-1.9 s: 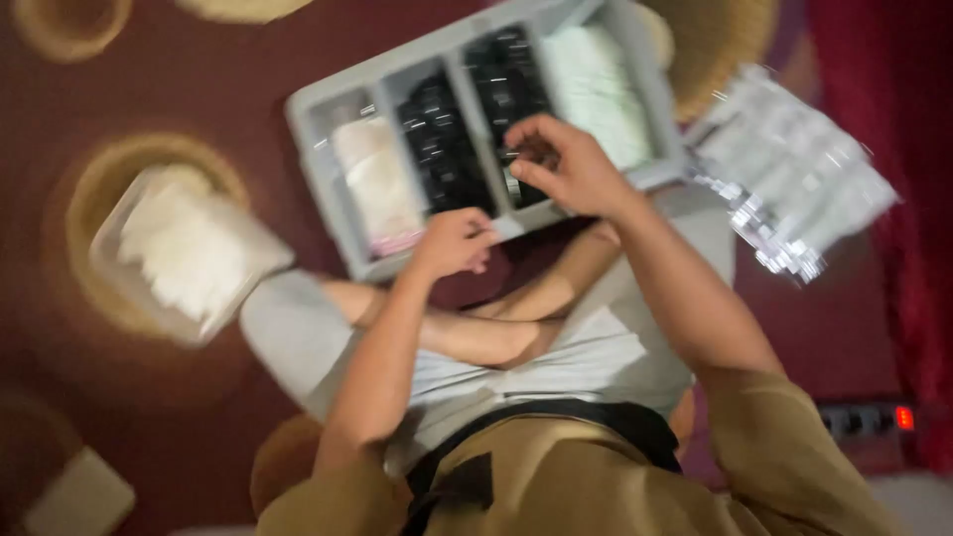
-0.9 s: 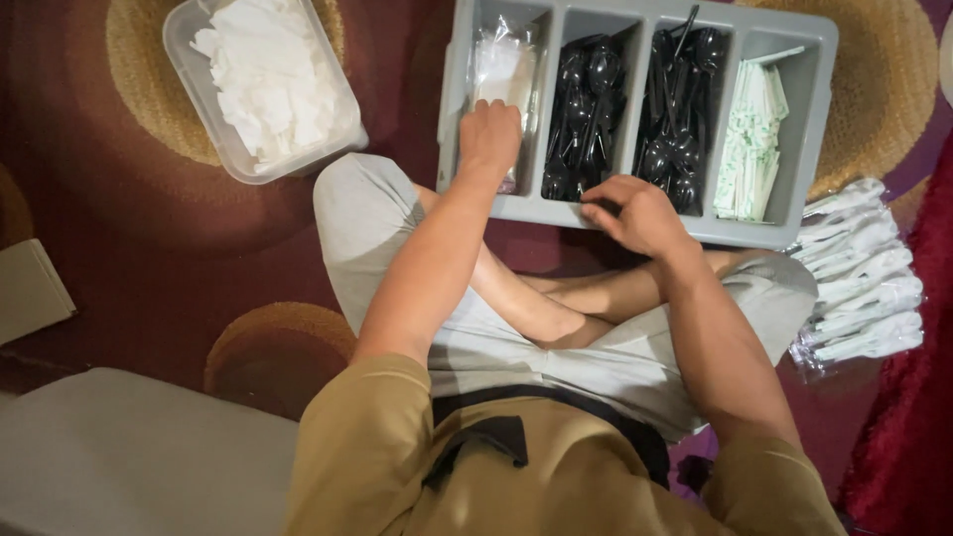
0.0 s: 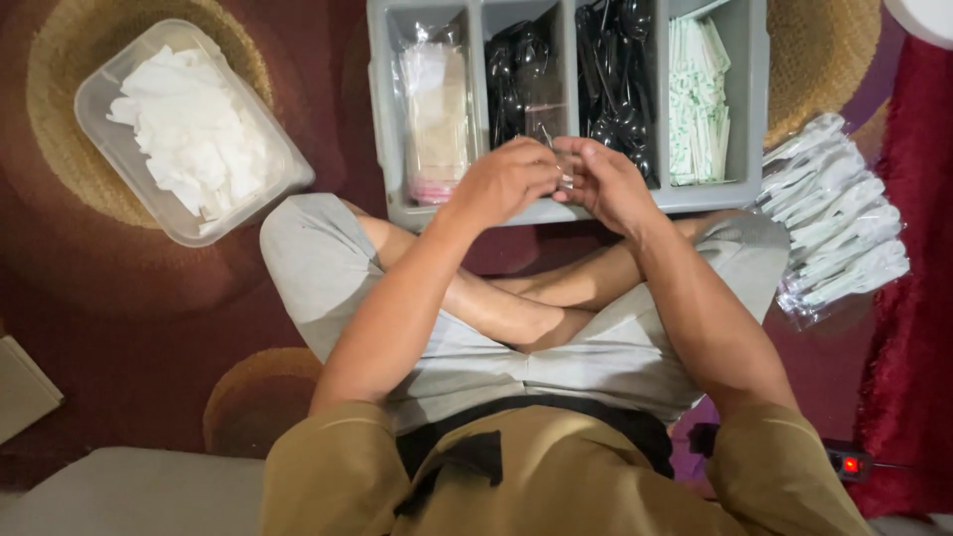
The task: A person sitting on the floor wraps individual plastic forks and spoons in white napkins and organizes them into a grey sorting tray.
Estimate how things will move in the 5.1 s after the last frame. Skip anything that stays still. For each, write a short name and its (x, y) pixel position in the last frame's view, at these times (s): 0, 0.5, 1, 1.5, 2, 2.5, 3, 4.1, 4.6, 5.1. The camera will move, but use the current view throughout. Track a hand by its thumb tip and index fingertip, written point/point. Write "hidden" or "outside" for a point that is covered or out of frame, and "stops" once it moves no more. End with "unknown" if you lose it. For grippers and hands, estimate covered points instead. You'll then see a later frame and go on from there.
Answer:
clear plastic sleeve: (545, 122) (564, 128) (546, 137) (548, 135) (447, 110) (439, 116) stops
white paper napkin: hidden hidden hidden hidden hidden hidden (191, 123) (553, 143) (576, 147) (576, 143)
left hand: (555, 183)/(560, 178) (545, 160)/(530, 131) (542, 157)/(541, 143) (541, 171)/(543, 143) (452, 133)/(426, 84) (402, 123)/(368, 124) (226, 115)/(221, 119) (504, 146)/(509, 139) (521, 148)/(526, 142) (521, 148)/(517, 163)
right hand: (582, 147)/(556, 143) (569, 157)/(563, 141) (550, 183)/(552, 155) (556, 174)/(572, 149) (556, 180)/(558, 158) (552, 181)/(551, 170) (551, 169)/(551, 165) (574, 217)/(576, 145) (580, 195)/(584, 132) (643, 139)/(642, 88)

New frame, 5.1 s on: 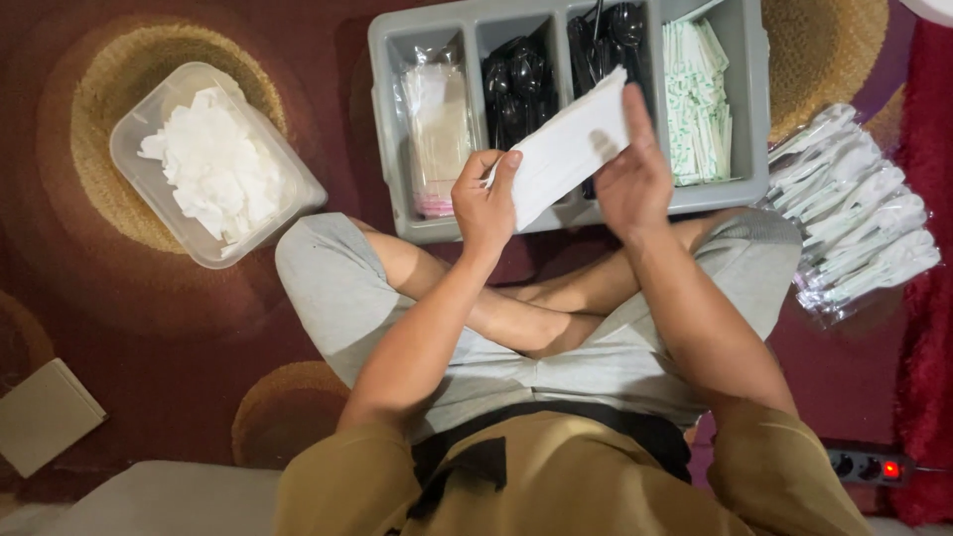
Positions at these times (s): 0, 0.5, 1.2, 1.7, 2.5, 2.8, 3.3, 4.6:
white paper napkin: (566, 146) (545, 151) (635, 136) (648, 140) (611, 136) (609, 138) (598, 152) (598, 139)
black plastic spork: hidden hidden hidden (525, 120) (563, 161) (504, 147) (507, 143) (587, 160)
left hand: (511, 154)/(510, 169) (497, 147)/(499, 152) (534, 153)/(531, 159) (524, 140)/(530, 141) (557, 189)/(556, 184) (505, 156)/(506, 148) (503, 153)/(511, 152) (573, 191)/(567, 178)
right hand: (630, 138)/(630, 88) (576, 223)/(564, 200) (677, 125)/(693, 97) (674, 134)/(693, 108) (656, 139)/(660, 102) (648, 138)/(650, 106) (633, 148)/(634, 119) (608, 150)/(626, 112)

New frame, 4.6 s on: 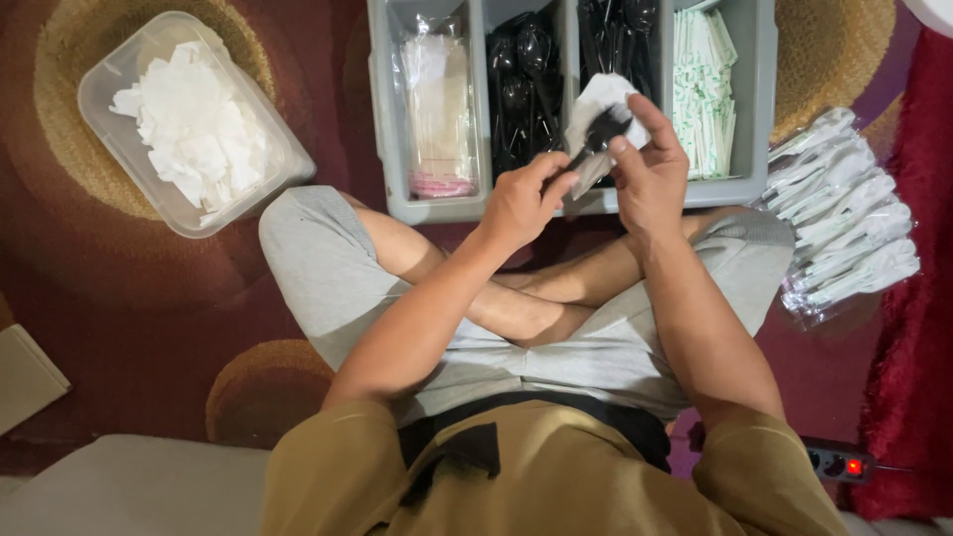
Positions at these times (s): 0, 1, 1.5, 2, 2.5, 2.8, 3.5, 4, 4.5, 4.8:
white paper napkin: (603, 127) (587, 150) (609, 132) (571, 137) (572, 133) (573, 136) (559, 144) (560, 151) (554, 161) (549, 160)
black plastic spork: (590, 147) (583, 165) (582, 171) (553, 191) (550, 189) (553, 191) (554, 196) stops
left hand: (573, 179)/(568, 166) (577, 193)/(571, 187) (575, 194)/(558, 197) (561, 172)/(556, 156) (564, 165)/(555, 157) (565, 173)/(559, 162) (549, 142)/(526, 116) (554, 150)/(547, 141) (545, 152)/(549, 142) (540, 150)/(538, 134)
right hand: (612, 139)/(633, 101) (589, 153)/(619, 104) (640, 148)/(644, 108) (595, 183)/(593, 186) (637, 164)/(604, 121) (603, 167)/(579, 134) (554, 192)/(549, 162) (549, 195)/(547, 170) (547, 199)/(547, 181) (551, 188)/(573, 124)

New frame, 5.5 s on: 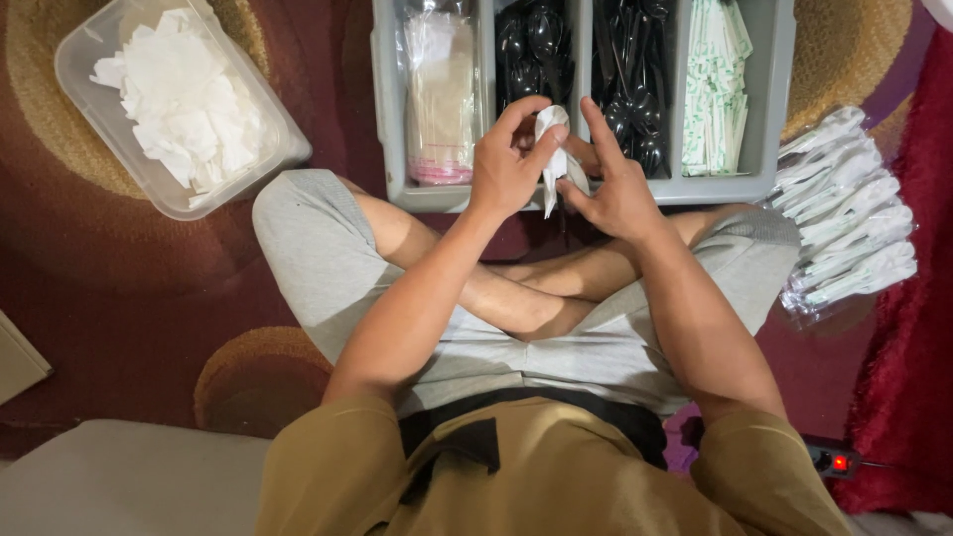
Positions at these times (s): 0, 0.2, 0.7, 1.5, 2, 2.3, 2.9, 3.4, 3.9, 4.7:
white paper napkin: (555, 153) (553, 155) (549, 156) (594, 119) (594, 116) (601, 115) (603, 108) (605, 105) (612, 102) (626, 94)
black plastic spork: (560, 186) (557, 186) (554, 185) (585, 141) (586, 136) (592, 132) (594, 122) (595, 118) (600, 115) (613, 107)
left hand: (560, 131)/(551, 108) (542, 126)/(544, 113) (544, 124)/(544, 111) (566, 150)/(572, 143) (568, 155)/(572, 149) (574, 160)/(575, 156) (579, 152)/(578, 151) (565, 139)/(567, 136) (564, 145)/(575, 140) (577, 150)/(577, 161)
right hand: (563, 185)/(589, 100) (555, 184)/(581, 110) (551, 184)/(551, 144) (587, 149)/(599, 99) (586, 144)/(596, 103) (583, 137)/(601, 98) (587, 125)/(605, 93) (585, 128)/(616, 87) (588, 131)/(624, 86) (597, 127)/(641, 82)

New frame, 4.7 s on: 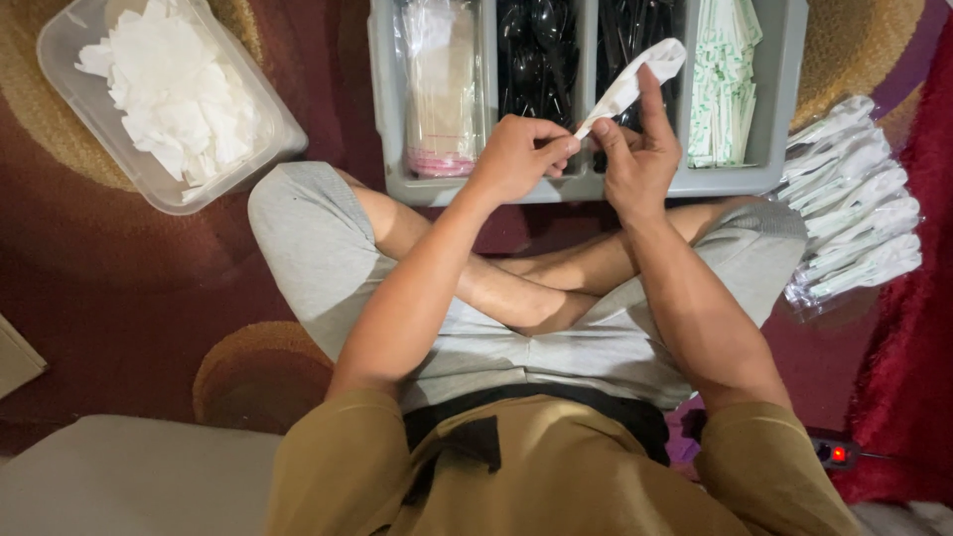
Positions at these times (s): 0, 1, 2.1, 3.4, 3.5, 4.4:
clear plastic sleeve: (441, 85) (441, 85) (441, 85) (441, 85) (441, 85) (443, 62)
white paper napkin: (630, 85) outside (936, 101) (592, 103) (594, 100) (641, 73)
black plastic spork: (616, 98) (929, 101) (900, 105) (579, 140) (581, 137) (629, 98)
green-and-white wrapped toothpick: hidden hidden (730, 99) (572, 155) (573, 151) (614, 122)
left hand: (579, 143)/(579, 154) (528, 99)/(529, 101) (732, 94)/(716, 107) (581, 132)/(580, 113) (581, 132)/(580, 113) (466, 76)/(452, 93)
right hand: (600, 119)/(646, 72) outside (949, 104)/outside (577, 162)/(595, 99) (588, 161)/(602, 101) (614, 124)/(654, 60)

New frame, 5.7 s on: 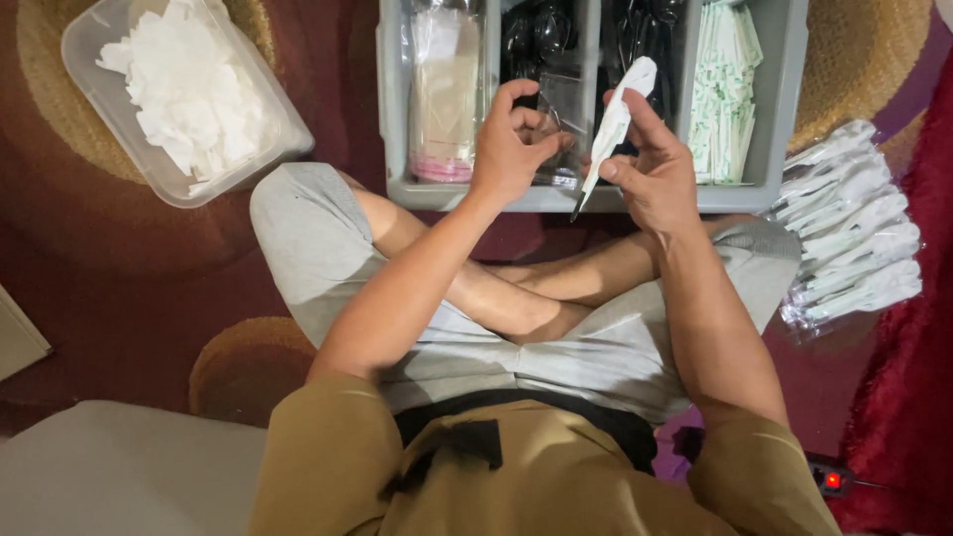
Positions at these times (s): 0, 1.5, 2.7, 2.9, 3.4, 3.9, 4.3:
clear plastic sleeve: (558, 122) (527, 81) (545, 91) (542, 85) (547, 77) (570, 108) (574, 82)
white paper napkin: (618, 116) (577, 144) (566, 152) (570, 149) (569, 150) (569, 150) (577, 137)
black plastic spork: (609, 141) (573, 170) (569, 177) (573, 174) (572, 173) (571, 170) (575, 159)
green-and-white wrapped toothpick: (600, 161) (572, 193) (570, 193) (575, 187) (573, 192) (574, 185) (575, 182)
left hand: (570, 137)/(538, 92) (532, 93)/(529, 94) (563, 122)/(564, 118) (564, 126)/(559, 121) (568, 137)/(564, 128) (575, 137)/(562, 158) (583, 157)/(575, 162)
right hand: (598, 169)/(624, 96) (575, 195)/(578, 131) (570, 201)/(563, 145) (576, 193)/(590, 133) (576, 196)/(588, 117) (578, 191)/(605, 99) (578, 184)/(620, 91)

